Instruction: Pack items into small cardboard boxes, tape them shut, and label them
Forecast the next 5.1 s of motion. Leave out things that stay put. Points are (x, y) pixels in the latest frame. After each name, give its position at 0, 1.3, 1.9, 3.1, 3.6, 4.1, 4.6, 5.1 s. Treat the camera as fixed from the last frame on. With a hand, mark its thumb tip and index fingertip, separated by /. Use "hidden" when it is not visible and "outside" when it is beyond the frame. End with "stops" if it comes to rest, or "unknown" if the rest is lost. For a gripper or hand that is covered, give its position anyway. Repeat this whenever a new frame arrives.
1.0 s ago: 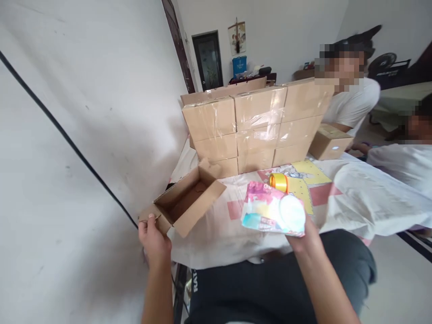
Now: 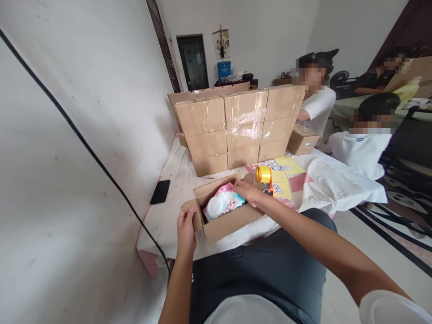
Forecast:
small brown cardboard box: (223, 211) (229, 208) (229, 210) (226, 204) (225, 197) (225, 191) stops
left hand: (194, 208)/(192, 212) (197, 197)/(200, 199) (213, 200)/(207, 189) unknown
right hand: (228, 190)/(235, 191) (262, 189)/(256, 185) (261, 189)/(252, 186) (246, 195)/(243, 179) (281, 167)/(275, 165) (277, 188)/(274, 187) (282, 177)/(278, 178) (281, 187)/(277, 187)

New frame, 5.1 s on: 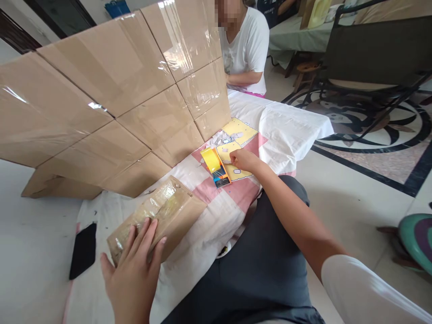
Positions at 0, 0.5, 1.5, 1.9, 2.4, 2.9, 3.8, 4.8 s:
small white label: hidden hidden hidden hidden hidden (235, 157) (204, 196) (195, 201)
left hand: (161, 239)/(155, 219) (161, 237)/(156, 219) (162, 237)/(156, 217) (160, 239)/(155, 218) (161, 237)/(155, 218) (161, 238)/(155, 217) (150, 246)/(150, 229) (125, 256)/(103, 242)
right hand: (237, 162)/(233, 164) (238, 165)/(236, 168) (237, 151)/(233, 152) (235, 165)/(234, 167) (239, 169)/(235, 170) (236, 159)/(234, 157) (207, 196)/(207, 202) (203, 207)/(193, 180)

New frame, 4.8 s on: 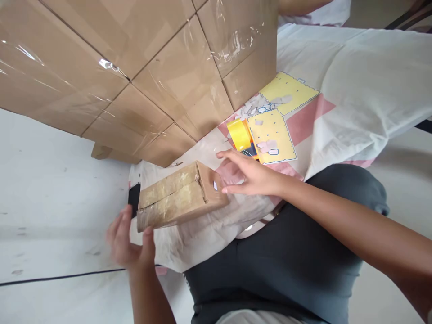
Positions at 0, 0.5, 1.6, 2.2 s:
tape dispenser with yellow tape roll: (242, 139) (242, 139) (265, 159) (265, 158)
right hand: (223, 193)/(214, 160) (226, 182)/(222, 133) (292, 147)/(252, 149) (296, 166)/(275, 171)

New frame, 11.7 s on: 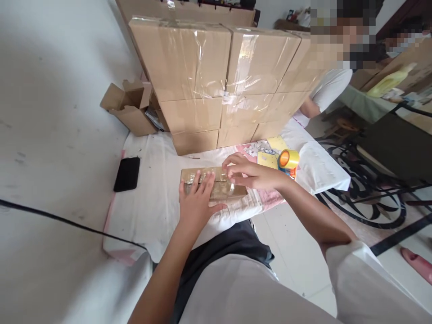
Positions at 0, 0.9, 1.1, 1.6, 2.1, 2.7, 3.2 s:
left hand: (223, 198)/(213, 173) (219, 199)/(221, 183) (218, 198)/(213, 176) (219, 199)/(218, 178) (219, 199)/(221, 185) (220, 198)/(223, 185) (224, 198)/(229, 188)
right hand: (230, 178)/(233, 183) (228, 170)/(231, 171) (230, 179)/(234, 179) (221, 178)/(225, 178) (221, 181)/(226, 181) (235, 167)/(239, 168) (278, 172)/(278, 176)

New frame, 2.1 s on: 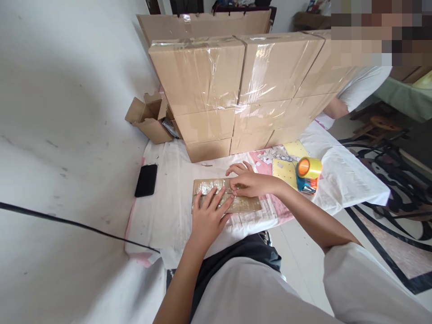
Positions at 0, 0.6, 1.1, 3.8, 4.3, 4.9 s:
small brown cardboard box: (226, 194) (227, 196) (225, 197) hidden hidden (236, 197)
left hand: (231, 211)/(234, 197) (233, 211)/(236, 197) (236, 211)/(241, 201) unknown
right hand: (233, 193)/(239, 193) (248, 178)/(252, 180) (296, 183)/(297, 188) (269, 197)/(265, 195) (259, 199)/(253, 197) (257, 198)/(253, 196)

